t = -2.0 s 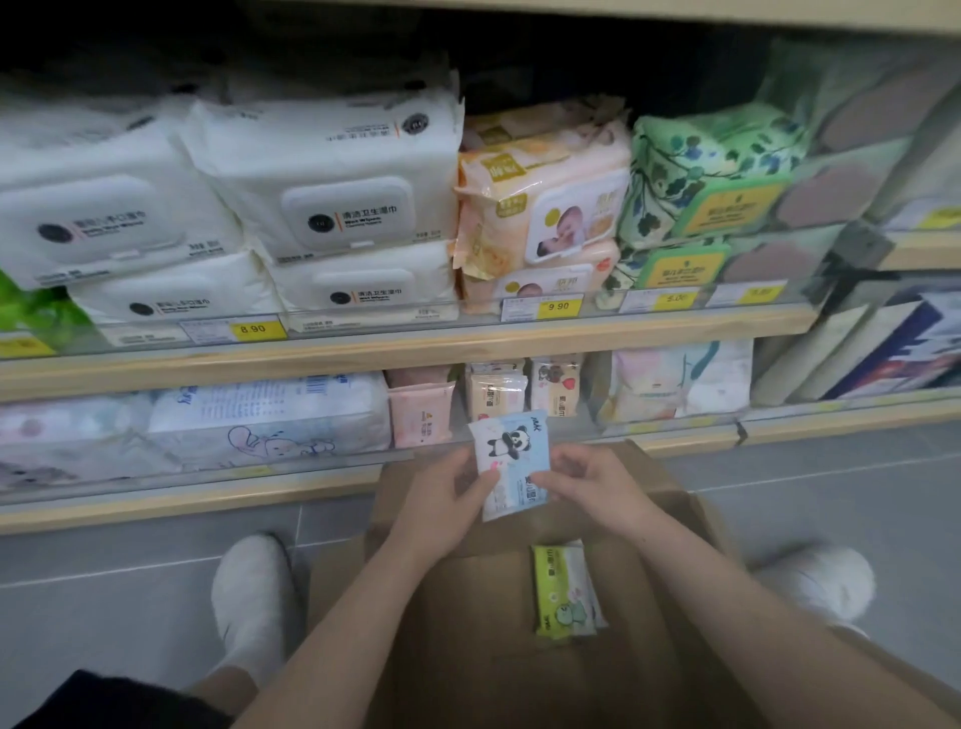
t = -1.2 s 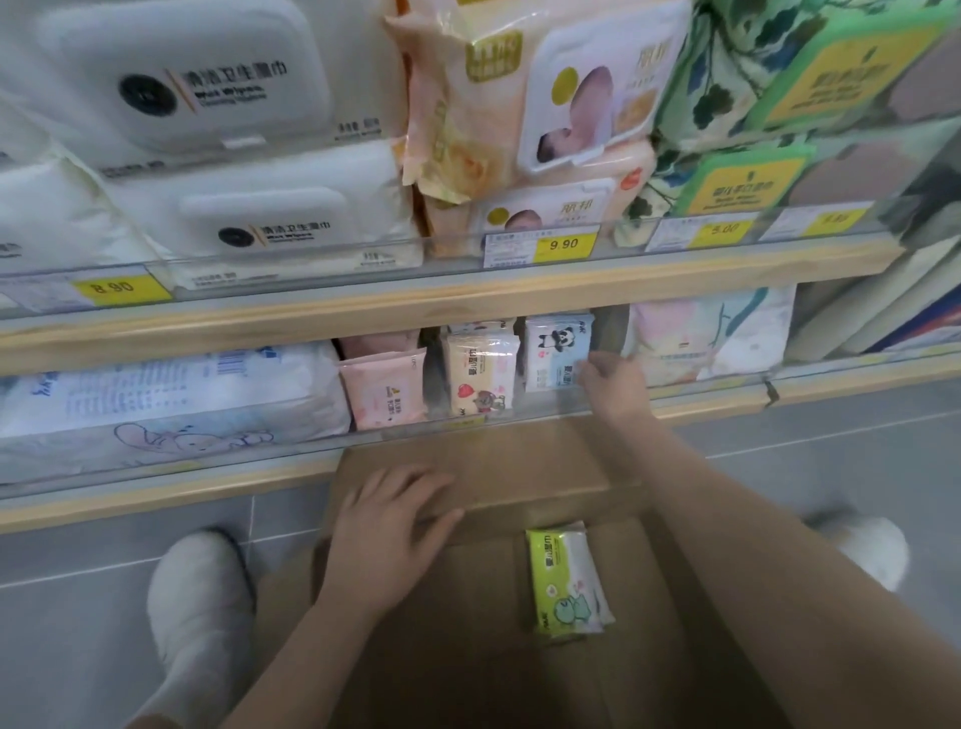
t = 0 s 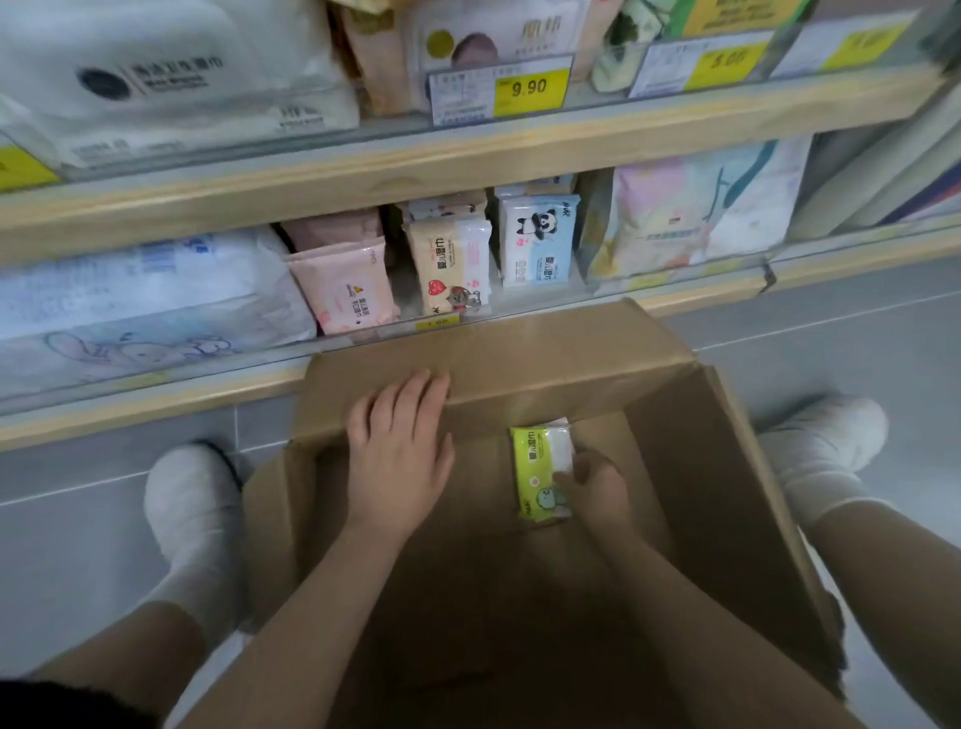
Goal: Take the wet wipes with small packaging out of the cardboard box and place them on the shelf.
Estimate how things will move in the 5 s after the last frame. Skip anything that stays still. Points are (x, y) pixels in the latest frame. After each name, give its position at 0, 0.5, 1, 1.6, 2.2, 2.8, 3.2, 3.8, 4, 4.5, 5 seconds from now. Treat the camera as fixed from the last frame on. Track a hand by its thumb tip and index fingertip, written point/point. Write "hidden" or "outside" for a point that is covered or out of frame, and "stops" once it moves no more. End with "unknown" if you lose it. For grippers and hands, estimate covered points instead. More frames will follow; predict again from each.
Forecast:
small green and white wipes pack: (544, 470) (545, 480) (485, 491) (459, 510) (480, 472) (426, 370) (426, 371) (498, 347) (534, 332) (534, 247) (551, 246)
small beige bear wipes pack: hidden hidden (563, 537) (547, 476) (586, 457) (545, 246) (531, 242) (554, 211) stops
left hand: (443, 434)/(434, 375) (448, 439)/(438, 387) (473, 494)/(453, 473) (453, 508)/(439, 493) (466, 474)/(455, 453) (409, 370)/(404, 346) (411, 370)/(408, 344) (481, 342)/(480, 318) (516, 327)/(516, 302) (473, 331)/(477, 313) (502, 389)/(504, 366)
right hand: (558, 472)/(569, 468) (559, 488)/(579, 489) (516, 505)/(514, 482) (561, 481)/(575, 465) (607, 463)/(614, 458) (566, 270)/(577, 272) (569, 256)/(574, 247) (549, 357)/(543, 355) (548, 348)/(536, 328) (572, 258)/(580, 278) (602, 326)/(592, 316)

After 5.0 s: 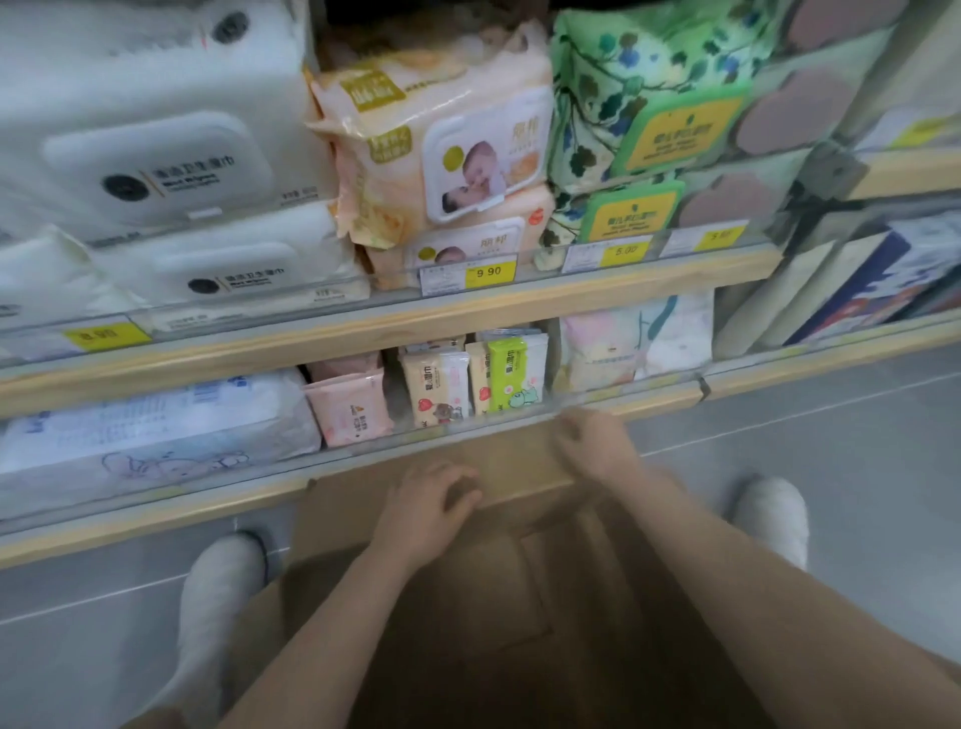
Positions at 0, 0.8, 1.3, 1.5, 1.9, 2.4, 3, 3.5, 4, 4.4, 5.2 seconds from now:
left hand: (477, 491)/(479, 472) (509, 415)/(481, 377) (499, 395)/(485, 358) (493, 388)/(484, 350) (499, 370)/(477, 332) (491, 398)/(488, 372) (421, 390)/(399, 357) (420, 397)/(408, 343) (429, 388)/(413, 355) (416, 431)/(394, 397) (362, 456)/(326, 407)
right hand: (560, 435)/(552, 426) (533, 394)/(532, 385) (522, 377)/(517, 355) (525, 374)/(520, 346) (532, 374)/(523, 330) (537, 383)/(536, 358) (449, 374)/(455, 332) (459, 384)/(442, 333) (461, 385)/(463, 353) (466, 404)/(469, 362) (366, 389)/(378, 383)

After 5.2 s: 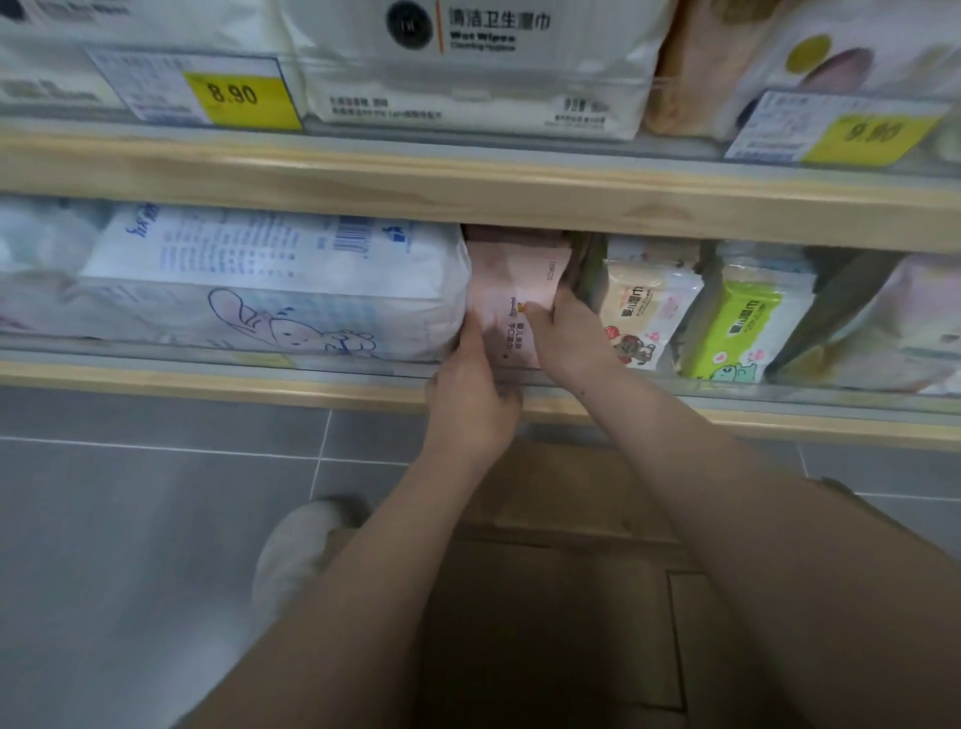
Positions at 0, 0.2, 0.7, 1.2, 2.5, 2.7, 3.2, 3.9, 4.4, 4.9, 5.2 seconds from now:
left hand: (509, 385)/(477, 310) (509, 387)/(487, 329) (512, 387)/(499, 329) (791, 221)/(783, 92) outside unknown
right hand: (535, 299)/(544, 298) (548, 322)/(567, 290) (543, 349)/(552, 287) (941, 331)/(919, 230) outside unknown

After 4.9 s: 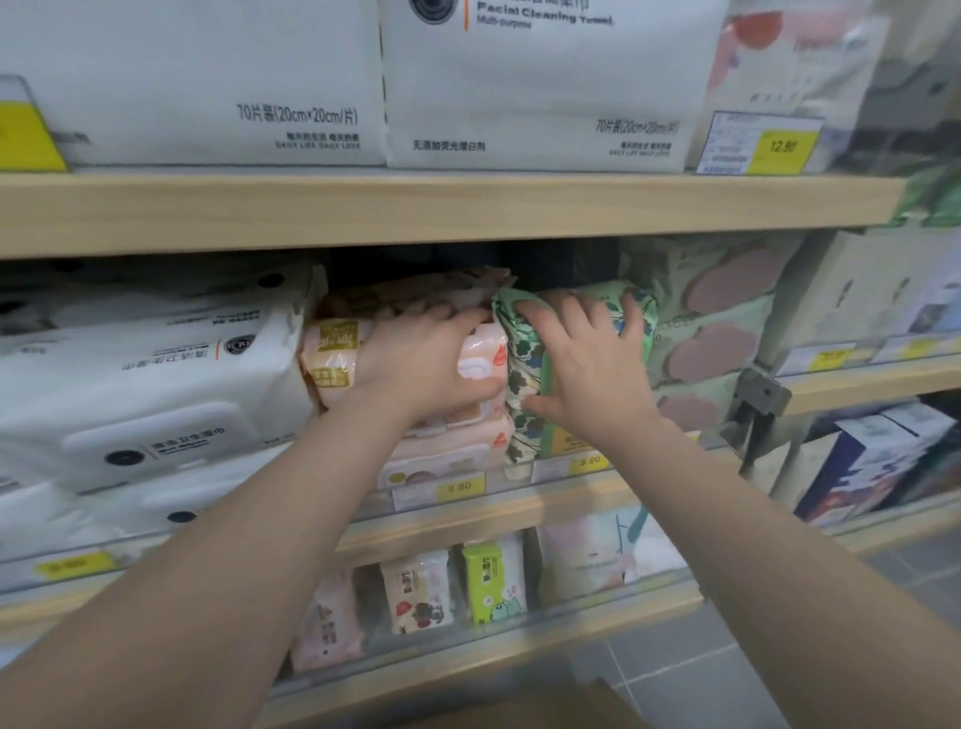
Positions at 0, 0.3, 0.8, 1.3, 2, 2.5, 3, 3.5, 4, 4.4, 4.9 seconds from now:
large peach baby wipes pack: (408, 365) (412, 364) (452, 375) (452, 375) (452, 375) (452, 375) (452, 375) (452, 375) (437, 368) (429, 378) (413, 374)
large white lidded wipes pack: (158, 406) (158, 406) (179, 391) (210, 375) (146, 385) (135, 391) (135, 391) (164, 367) (159, 372) (159, 381) (159, 381)
left hand: (506, 371)/(487, 297) (492, 368)/(460, 278) (6, 479)/outside (113, 442)/outside outside outside outside (110, 431)/(18, 339) (233, 512)/(210, 422) (384, 538)/(369, 451) (493, 420)/(504, 338)
right hand: (527, 405)/(530, 306) (503, 390)/(516, 284) (163, 441)/(167, 327) (118, 367)/(194, 341) outside outside outside (155, 414)/(153, 324) (323, 479)/(303, 402) (449, 453)/(430, 367) (577, 420)/(564, 316)

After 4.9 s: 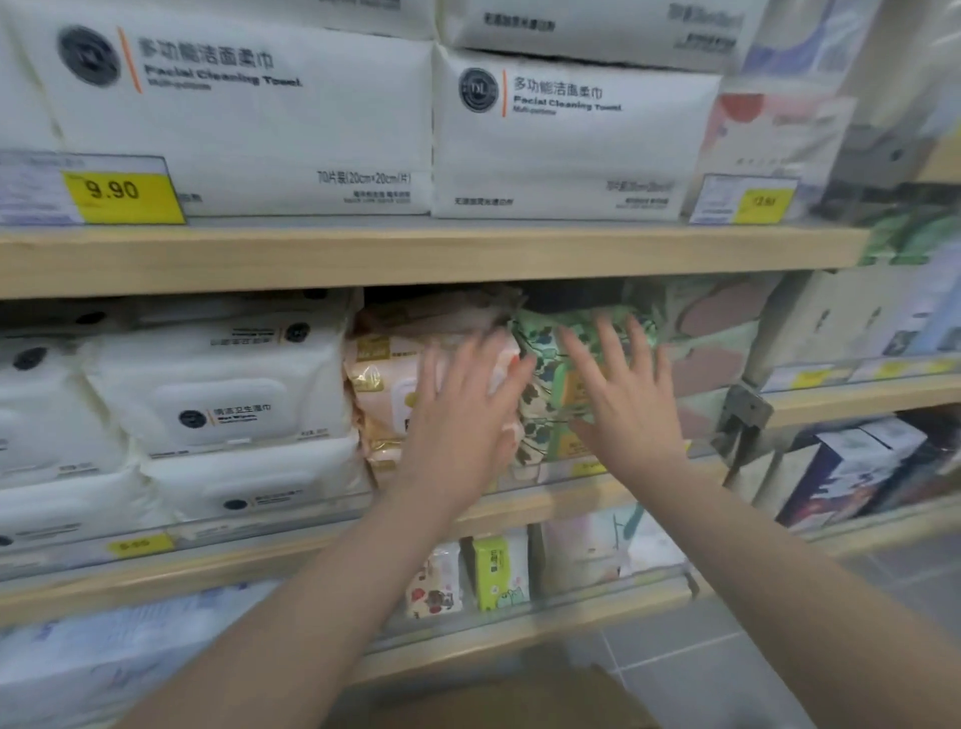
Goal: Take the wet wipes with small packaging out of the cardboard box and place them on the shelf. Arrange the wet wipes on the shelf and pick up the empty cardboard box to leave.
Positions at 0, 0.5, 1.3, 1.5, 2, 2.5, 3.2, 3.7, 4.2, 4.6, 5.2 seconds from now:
large white lidded wipes pack: (45, 413) (45, 413) (45, 413) (45, 413) (45, 413) (6, 406) outside outside stops
open brown cardboard box: (503, 706) (503, 706) (503, 706) (503, 706) (503, 706) (503, 706) (503, 706) (503, 706) outside outside outside
left hand: (507, 428)/(518, 356) (510, 403)/(501, 323) outside outside outside outside outside outside outside outside unknown
right hand: (580, 428)/(571, 336) (569, 422)/(560, 339) outside outside outside (66, 485)/outside (122, 533)/(88, 426) outside/(577, 680) outside outside outside/(853, 186)

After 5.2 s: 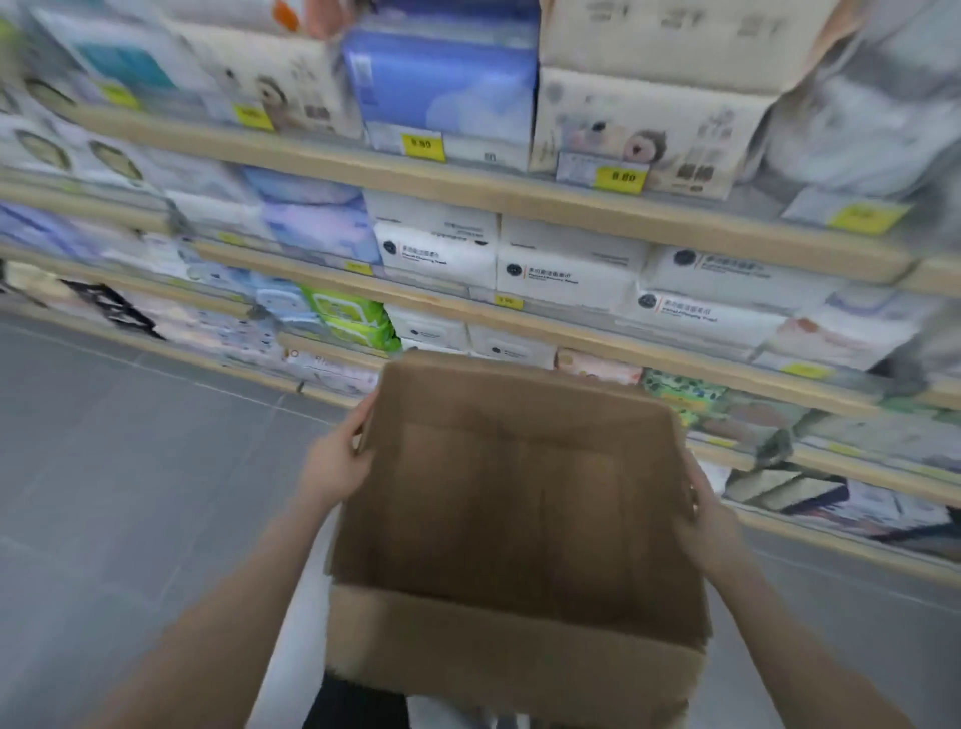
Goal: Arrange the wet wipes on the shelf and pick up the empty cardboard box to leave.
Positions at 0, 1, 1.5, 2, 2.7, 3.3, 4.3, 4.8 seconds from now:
open brown cardboard box: (522, 534) (286, 451) (123, 439) outside outside outside outside outside
left hand: (381, 448)/(381, 384) (62, 540)/(2, 498) outside outside outside outside outside outside
right hand: (677, 515)/(682, 445) (378, 324)/(325, 285) (170, 294)/(78, 269) outside outside outside outside outside

